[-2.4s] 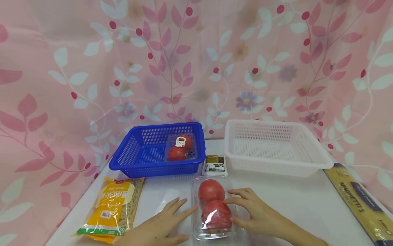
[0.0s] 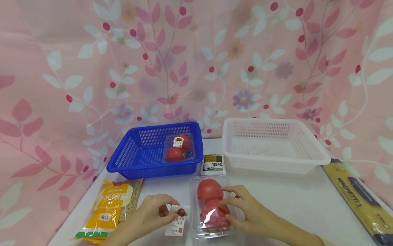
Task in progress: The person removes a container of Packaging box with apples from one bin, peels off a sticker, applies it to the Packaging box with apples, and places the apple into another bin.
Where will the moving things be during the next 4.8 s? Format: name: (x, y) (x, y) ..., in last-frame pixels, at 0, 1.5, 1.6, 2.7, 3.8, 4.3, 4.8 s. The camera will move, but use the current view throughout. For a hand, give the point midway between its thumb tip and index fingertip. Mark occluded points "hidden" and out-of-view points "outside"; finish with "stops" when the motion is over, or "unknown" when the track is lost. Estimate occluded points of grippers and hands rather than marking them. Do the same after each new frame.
white apple label sticker: (179, 221) (207, 206) (208, 205) (215, 200) (216, 190) (215, 192) (214, 195)
white sticker backing strip: (176, 221) (202, 202) (204, 201) (182, 177) (165, 204) (166, 199) (166, 199)
left hand: (178, 213) (205, 190) (204, 190) (177, 181) (164, 201) (179, 195) (208, 203)
right hand: (221, 213) (212, 190) (212, 190) (213, 195) (214, 186) (213, 187) (212, 191)

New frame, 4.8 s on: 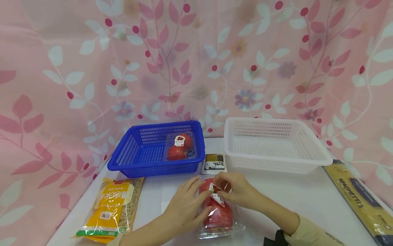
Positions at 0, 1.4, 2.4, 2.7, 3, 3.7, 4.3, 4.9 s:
clear plastic box of red apples: (215, 207) (217, 205) (215, 206) (216, 207) (217, 207) (216, 206) (212, 207) (196, 200)
white apple label sticker: (217, 195) (216, 196) (214, 198) (216, 197) (216, 197) (215, 197) (210, 200) (195, 193)
left hand: (211, 202) (210, 218) (205, 217) (202, 207) (199, 200) (201, 205) (200, 206) (189, 207)
right hand: (215, 191) (217, 183) (210, 204) (213, 206) (219, 196) (216, 205) (211, 209) (198, 206)

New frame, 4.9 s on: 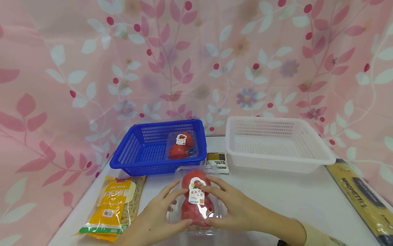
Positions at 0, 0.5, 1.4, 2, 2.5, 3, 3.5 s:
clear plastic box of red apples: (197, 198) (176, 174) (149, 132) (149, 139) (151, 146) (149, 149) (149, 150)
white apple label sticker: (196, 191) (174, 167) (147, 126) (149, 133) (151, 140) (149, 142) (149, 144)
left hand: (190, 205) (170, 183) (142, 138) (143, 144) (145, 149) (144, 151) (144, 153)
right hand: (199, 204) (178, 184) (148, 140) (148, 145) (151, 149) (150, 151) (151, 153)

